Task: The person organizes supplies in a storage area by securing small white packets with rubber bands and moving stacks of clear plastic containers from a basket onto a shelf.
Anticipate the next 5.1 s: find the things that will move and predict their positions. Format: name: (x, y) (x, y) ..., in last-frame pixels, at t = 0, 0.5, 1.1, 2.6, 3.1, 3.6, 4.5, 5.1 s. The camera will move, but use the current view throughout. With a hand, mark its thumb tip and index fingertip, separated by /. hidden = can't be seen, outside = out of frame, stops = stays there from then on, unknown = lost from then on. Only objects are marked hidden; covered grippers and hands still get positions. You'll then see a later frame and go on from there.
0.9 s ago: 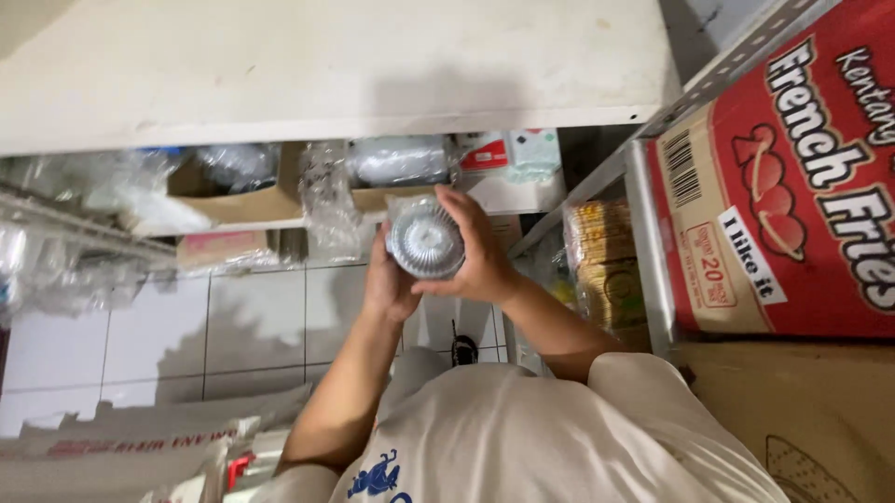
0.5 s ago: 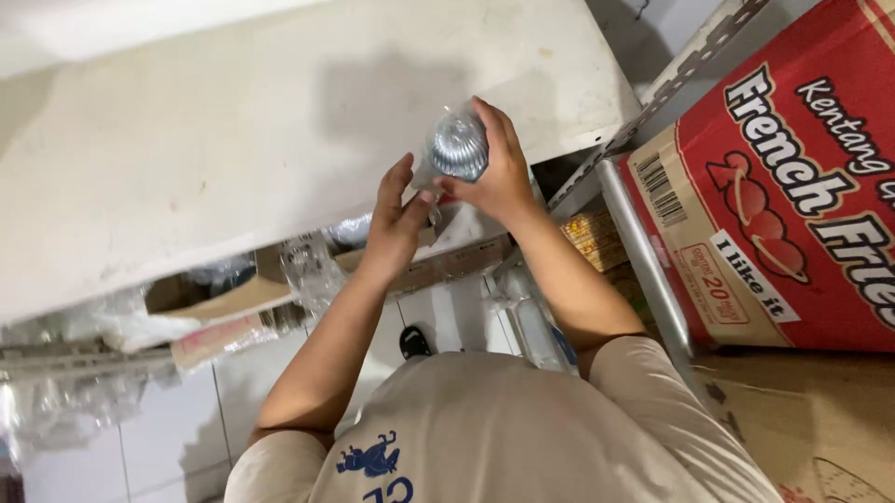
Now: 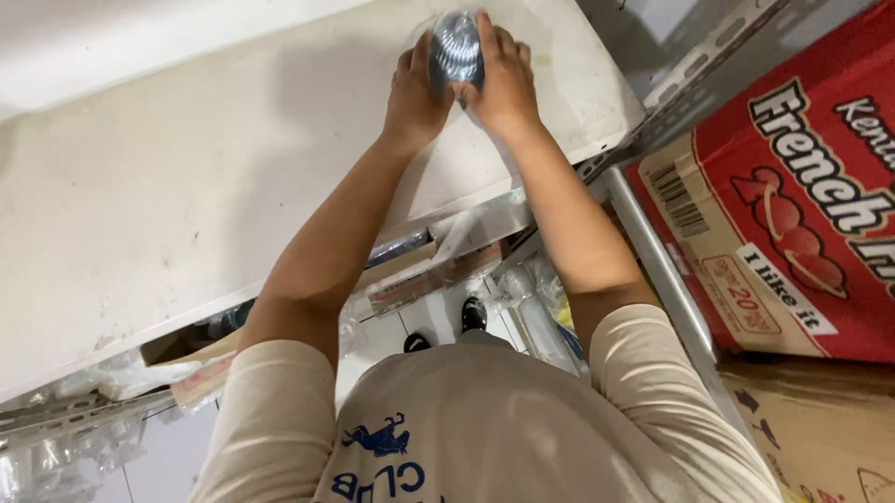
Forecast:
wrapped stack of fluted round containers: (456, 50) outside outside hidden hidden hidden hidden hidden
left hand: (453, 86)/(422, 32) (456, 12)/outside (447, 35)/outside outside outside outside outside outside
right hand: (461, 89)/(484, 10) outside outside outside outside outside outside outside

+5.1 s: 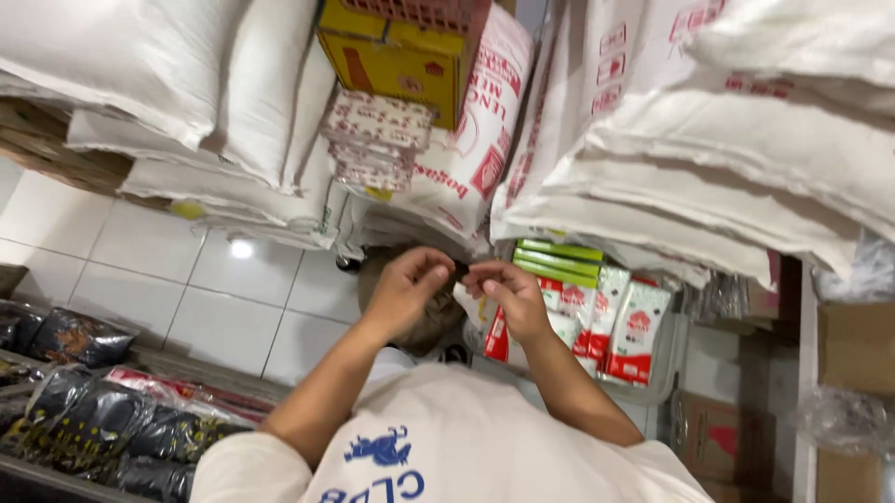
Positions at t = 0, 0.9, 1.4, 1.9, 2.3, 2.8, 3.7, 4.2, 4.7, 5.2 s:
wrapped stack of fluted round containers: hidden outside outside outside (319, 70) (367, 182) (391, 219) (416, 210) (463, 294) (528, 389)
left hand: (443, 271)/(447, 266) outside outside outside (289, 25)/outside (370, 139)/(379, 154) (393, 170)/(412, 197) (434, 194)/(447, 216) (481, 259)/(486, 282) (549, 340)/(557, 369)
right hand: (486, 281)/(473, 267) outside outside outside (383, 78)/(384, 55) (413, 180)/(410, 165) (437, 200)/(427, 188) (393, 207)/(408, 183) (467, 294)/(492, 278) (580, 398)/(579, 373)

